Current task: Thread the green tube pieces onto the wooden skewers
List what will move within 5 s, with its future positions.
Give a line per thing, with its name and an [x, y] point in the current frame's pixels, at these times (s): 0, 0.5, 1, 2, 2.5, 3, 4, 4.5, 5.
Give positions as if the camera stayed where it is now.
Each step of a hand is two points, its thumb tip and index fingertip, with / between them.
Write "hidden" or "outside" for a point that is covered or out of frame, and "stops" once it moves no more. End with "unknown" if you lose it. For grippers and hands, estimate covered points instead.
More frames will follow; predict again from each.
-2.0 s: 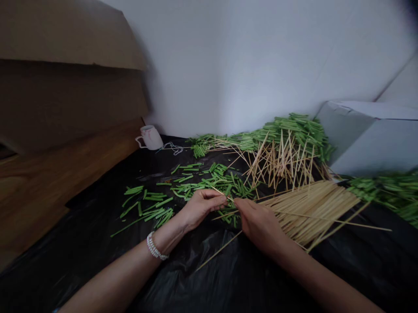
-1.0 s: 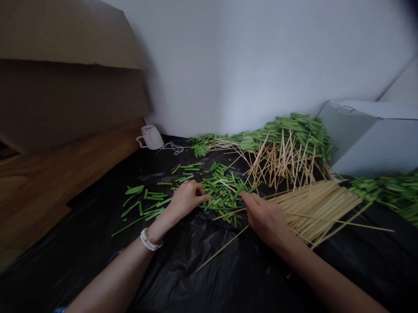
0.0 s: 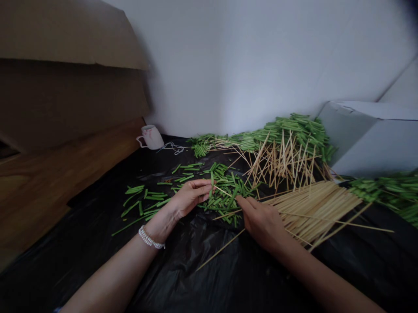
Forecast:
green tube piece: [212, 181] [214, 183] [214, 185] [215, 191] [214, 193] [216, 194] hidden hidden hidden
left hand: [214, 187]/[214, 183] [214, 189]/[212, 183] [216, 190]/[213, 186] [218, 192]/[215, 191] [218, 190]/[216, 189] [220, 192]/[219, 192] [206, 186]/[210, 182] [207, 190]/[210, 187] [206, 191]/[209, 190]

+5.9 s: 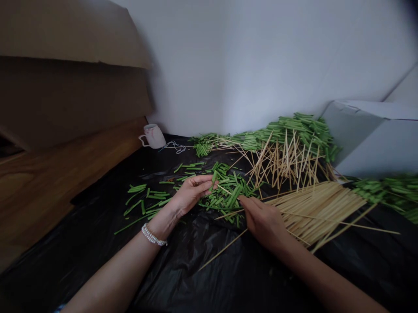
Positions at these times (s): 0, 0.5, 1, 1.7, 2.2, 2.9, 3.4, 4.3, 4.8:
green tube piece: [214, 180] [216, 182] [219, 184] [222, 188] [228, 199] hidden hidden hidden hidden
left hand: [214, 183]/[215, 178] [217, 187]/[215, 181] [219, 191]/[217, 185] [223, 195]/[220, 193] [229, 201]/[228, 200] [208, 188]/[210, 185] [211, 182]/[212, 181] [216, 186]/[217, 180] [218, 189]/[218, 182]

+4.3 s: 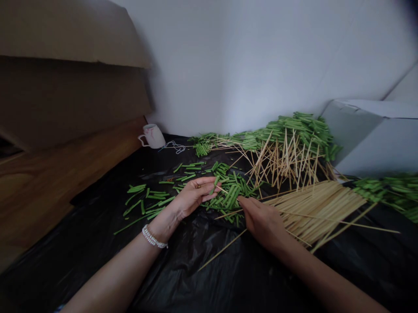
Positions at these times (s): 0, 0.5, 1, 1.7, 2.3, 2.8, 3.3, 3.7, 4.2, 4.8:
wooden skewer: [229, 195] [229, 196] [229, 194] [229, 198] [238, 189] [233, 190] [231, 192] stops
green tube piece: [215, 184] [217, 184] [218, 186] [226, 196] hidden hidden hidden hidden hidden hidden
left hand: [216, 186]/[217, 180] [218, 189]/[218, 182] [218, 187]/[216, 187] [226, 196]/[224, 196] [221, 199]/[226, 186] [215, 185]/[210, 183] [220, 186]/[221, 183] [220, 187]/[220, 184] [219, 187]/[216, 184] [220, 190]/[218, 188]
right hand: [246, 207]/[237, 200] [246, 208]/[237, 202] [246, 207]/[237, 200] [245, 209]/[234, 203] [252, 202]/[244, 195] [249, 203]/[240, 195] [248, 205]/[238, 198] stops

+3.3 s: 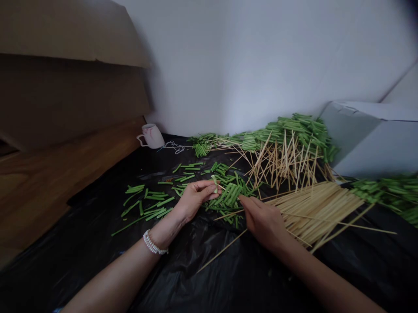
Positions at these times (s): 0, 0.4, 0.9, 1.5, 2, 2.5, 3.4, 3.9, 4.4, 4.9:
pale green tube piece: [215, 184] [217, 184] [219, 182] [220, 185] [223, 188] [224, 188] [223, 190] stops
green tube piece: hidden hidden hidden hidden hidden hidden [213, 179] [217, 181] [218, 184] [217, 188]
left hand: [219, 186]/[220, 184] [219, 188]/[220, 185] [218, 188]/[216, 185] [220, 191]/[217, 189] [215, 185]/[215, 184] [205, 185]/[210, 178] [214, 182]/[216, 182] [216, 185]/[220, 185] [219, 188]/[220, 186] [217, 187]/[219, 188]

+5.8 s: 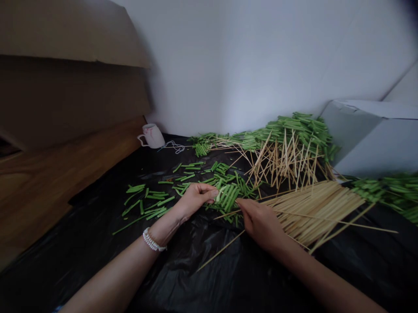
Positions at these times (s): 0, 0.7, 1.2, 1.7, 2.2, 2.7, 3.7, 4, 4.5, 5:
wooden skewer: [230, 197] [225, 171] [233, 165] [298, 133] hidden hidden hidden hidden hidden hidden
wooden skewer: [225, 245] [225, 245] [225, 245] [225, 245] [225, 245] [225, 245] [231, 201] [245, 197] [237, 201] [234, 203]
green tube piece: [217, 192] [182, 158] hidden hidden hidden hidden hidden hidden hidden hidden
left hand: [222, 192]/[220, 195] [190, 164]/[187, 168] [180, 159]/[192, 161] [191, 165]/[200, 168] [197, 168]/[204, 172] [200, 170]/[207, 174] [214, 181]/[217, 191] [218, 192]/[214, 197] [225, 200]/[226, 197] [226, 200]/[226, 201]
right hand: [243, 207]/[234, 204] [271, 191]/[257, 180] [264, 185]/[260, 193] [299, 162]/[294, 161] [298, 164]/[302, 179] [285, 207]/[286, 209] [275, 195]/[274, 200] [275, 199]/[277, 207] [248, 204]/[245, 209] [250, 209]/[239, 206]

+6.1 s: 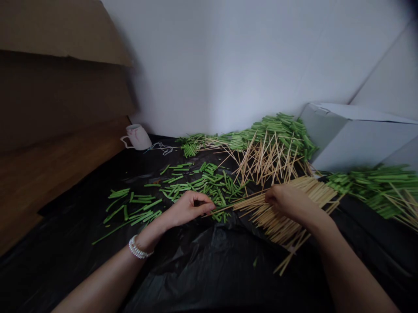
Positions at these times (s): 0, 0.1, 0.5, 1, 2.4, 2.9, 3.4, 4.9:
pile of loose green tube pieces: [208, 184] [208, 184] [208, 184] [208, 184] [208, 184] [201, 189] [200, 188] [200, 195]
left hand: [215, 207]/[215, 214] [215, 207]/[215, 214] [215, 207]/[214, 214] [215, 206]/[214, 212] [193, 179]/[195, 173] [186, 173]/[188, 168] [200, 172]/[213, 161] [198, 181]/[205, 187]
right hand: [278, 203]/[274, 208] [279, 204]/[274, 207] [274, 204]/[271, 207] [273, 202]/[271, 206] [226, 223]/[213, 216] [223, 228]/[213, 224] [223, 228]/[212, 222] [226, 226]/[213, 221]

